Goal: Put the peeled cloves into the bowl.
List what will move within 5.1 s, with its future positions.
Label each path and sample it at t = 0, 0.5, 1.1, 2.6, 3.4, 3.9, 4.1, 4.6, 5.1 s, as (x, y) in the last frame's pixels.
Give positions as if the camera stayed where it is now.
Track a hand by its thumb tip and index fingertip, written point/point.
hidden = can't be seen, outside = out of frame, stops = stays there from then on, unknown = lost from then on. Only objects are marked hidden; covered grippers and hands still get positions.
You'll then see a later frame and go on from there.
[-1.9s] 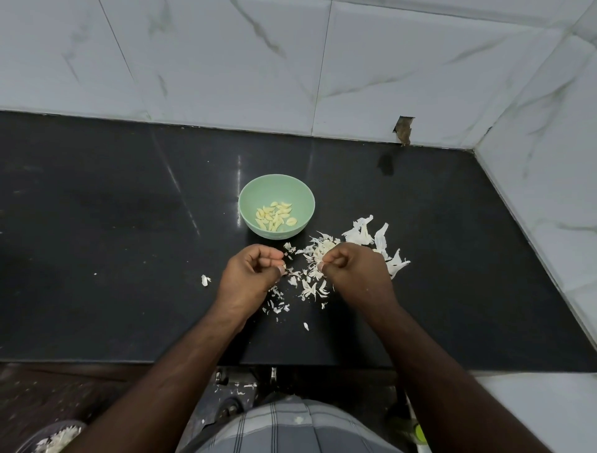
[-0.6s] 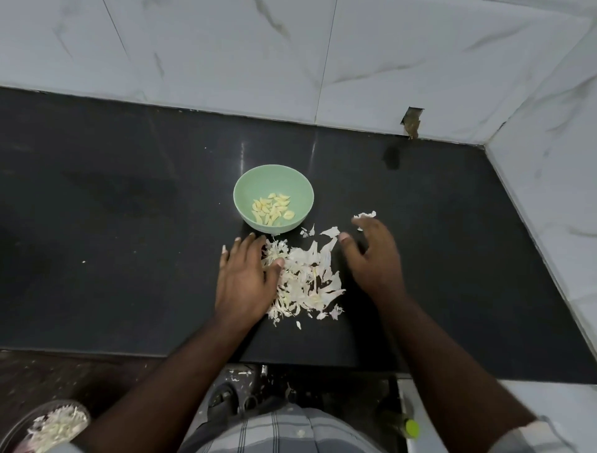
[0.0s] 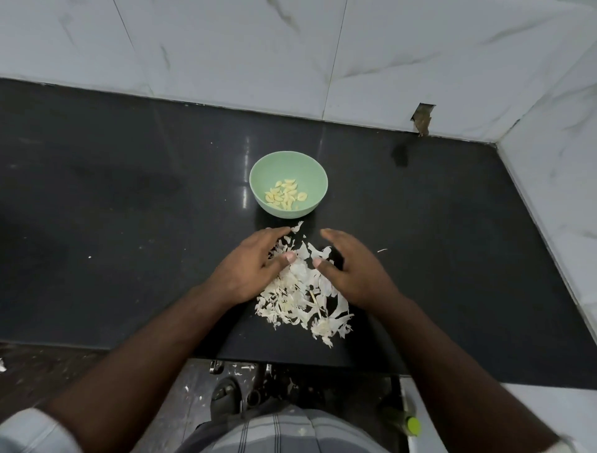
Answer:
pile of white garlic skins: (300, 294) (294, 278) (290, 266) (243, 243) (222, 242) (232, 253) (231, 251) (216, 253) (204, 266)
left hand: (295, 252)/(288, 223) (278, 310)/(284, 241) (282, 275)/(281, 270) (247, 228)/(255, 234) (243, 231)/(263, 226) (240, 215)/(246, 226) (237, 229)/(216, 239) (217, 233)/(197, 249) (201, 240)/(188, 258)
right hand: (314, 259)/(323, 228) (299, 326)/(317, 247) (279, 285)/(282, 249) (238, 261)/(239, 228) (226, 252)/(227, 231) (221, 257)/(231, 220) (327, 244)/(349, 228) (272, 252)/(285, 225) (245, 243)/(250, 217)

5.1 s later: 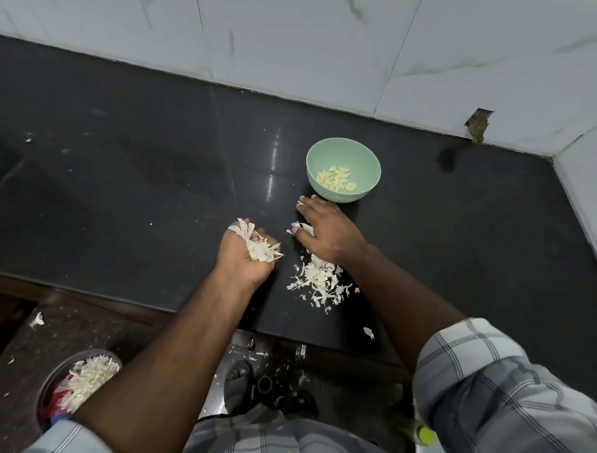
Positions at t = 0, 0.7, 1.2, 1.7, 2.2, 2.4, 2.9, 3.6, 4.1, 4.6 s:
pile of white garlic skins: (257, 245) (257, 242) (250, 255) (250, 292) (262, 343) (269, 335) (264, 331) (249, 325) (159, 313) (86, 372)
left hand: (255, 220)/(245, 235) (255, 226)/(241, 241) (246, 239)/(235, 254) (250, 279)/(240, 295) (260, 347)/(254, 359) (264, 338)/(257, 353) (257, 337)/(251, 353) (239, 331)/(230, 350) (104, 344)/(92, 367) outside
right hand: (295, 228)/(299, 204) (330, 272)/(348, 236) (272, 275)/(292, 221) (284, 273)/(284, 246) (281, 266)/(275, 244) (268, 290)/(267, 272) (259, 275)/(280, 270) (288, 219)/(305, 242) (90, 300)/(121, 339) outside

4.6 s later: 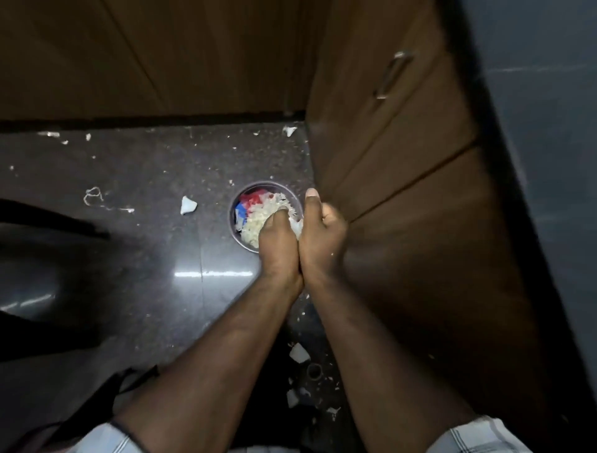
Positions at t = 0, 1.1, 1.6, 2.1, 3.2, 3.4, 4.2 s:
pile of white garlic skins: (295, 225) (268, 217) stops
left hand: (286, 215)/(304, 217) (252, 181)/(282, 184) unknown
right hand: (313, 192)/(306, 226) (261, 185)/(253, 201) (290, 179)/(301, 178) outside outside outside outside

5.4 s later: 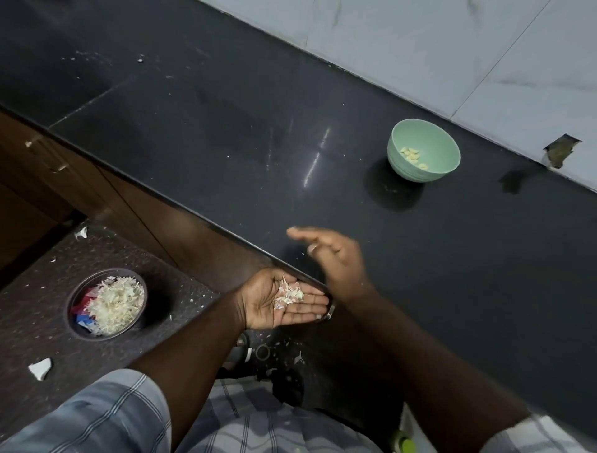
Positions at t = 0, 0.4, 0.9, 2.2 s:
left hand: (295, 282)/(319, 297) (291, 282)/(314, 295) (256, 283)/(282, 284) (75, 285)/(96, 290)
right hand: (314, 248)/(294, 233) (295, 265)/(280, 246) (276, 288)/(263, 271) (70, 281)/(74, 300)

